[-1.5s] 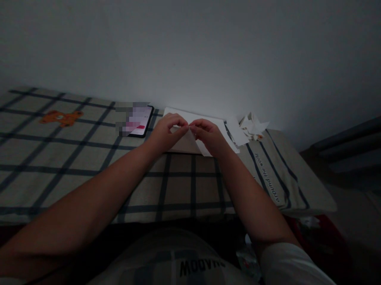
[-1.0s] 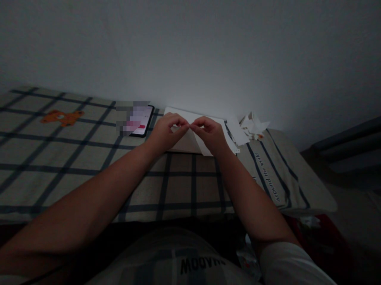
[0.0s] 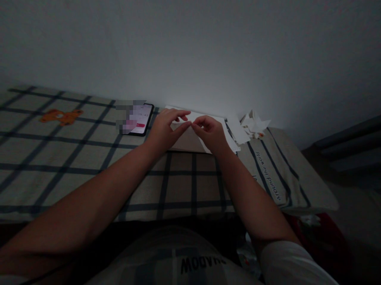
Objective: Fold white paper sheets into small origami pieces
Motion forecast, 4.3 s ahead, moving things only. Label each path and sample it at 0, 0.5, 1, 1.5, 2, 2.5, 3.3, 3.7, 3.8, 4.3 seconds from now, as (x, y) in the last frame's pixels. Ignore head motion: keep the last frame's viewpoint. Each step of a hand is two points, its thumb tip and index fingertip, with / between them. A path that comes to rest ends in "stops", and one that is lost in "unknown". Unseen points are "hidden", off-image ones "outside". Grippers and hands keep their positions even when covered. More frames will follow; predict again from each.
white paper sheet with punched edge: (188, 141) (188, 141) (187, 141) (188, 141) (181, 135) (187, 140) stops
left hand: (190, 124)/(190, 120) (192, 127)/(189, 128) (187, 125)/(185, 128) (191, 125)/(188, 129) (176, 111)/(173, 115) (189, 123)/(190, 126) (189, 124)/(186, 126) stops
right hand: (190, 125)/(194, 127) (191, 127)/(194, 128) (191, 130)/(194, 132) (192, 129)/(195, 131) (194, 136)/(195, 136) (187, 126)/(187, 133) (194, 121)/(193, 124) (191, 123)/(192, 124) stops

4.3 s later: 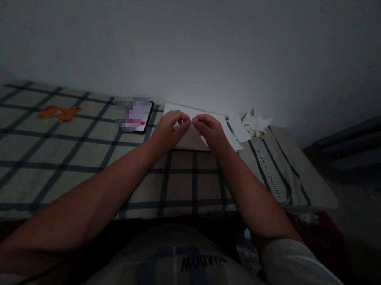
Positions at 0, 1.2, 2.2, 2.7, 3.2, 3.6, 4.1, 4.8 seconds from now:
left hand: (190, 123)/(187, 127) (188, 122)/(186, 126) (187, 121)/(185, 125) (189, 122)/(186, 127) (189, 123)/(185, 126) (190, 122)/(187, 127) (189, 122)/(185, 127) (178, 114)/(174, 114)

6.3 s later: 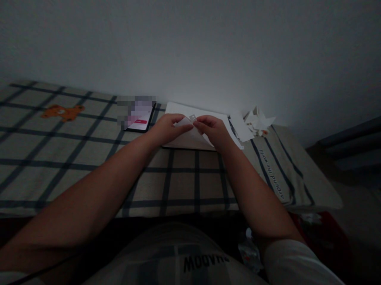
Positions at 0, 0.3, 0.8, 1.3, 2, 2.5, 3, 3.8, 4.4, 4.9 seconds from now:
right hand: (193, 124)/(194, 124) (192, 125)/(193, 126) (192, 124)/(194, 127) (192, 127)/(193, 128) (193, 127)/(194, 127) (193, 126)/(196, 128) (194, 126)/(197, 129) (193, 130)/(195, 131) stops

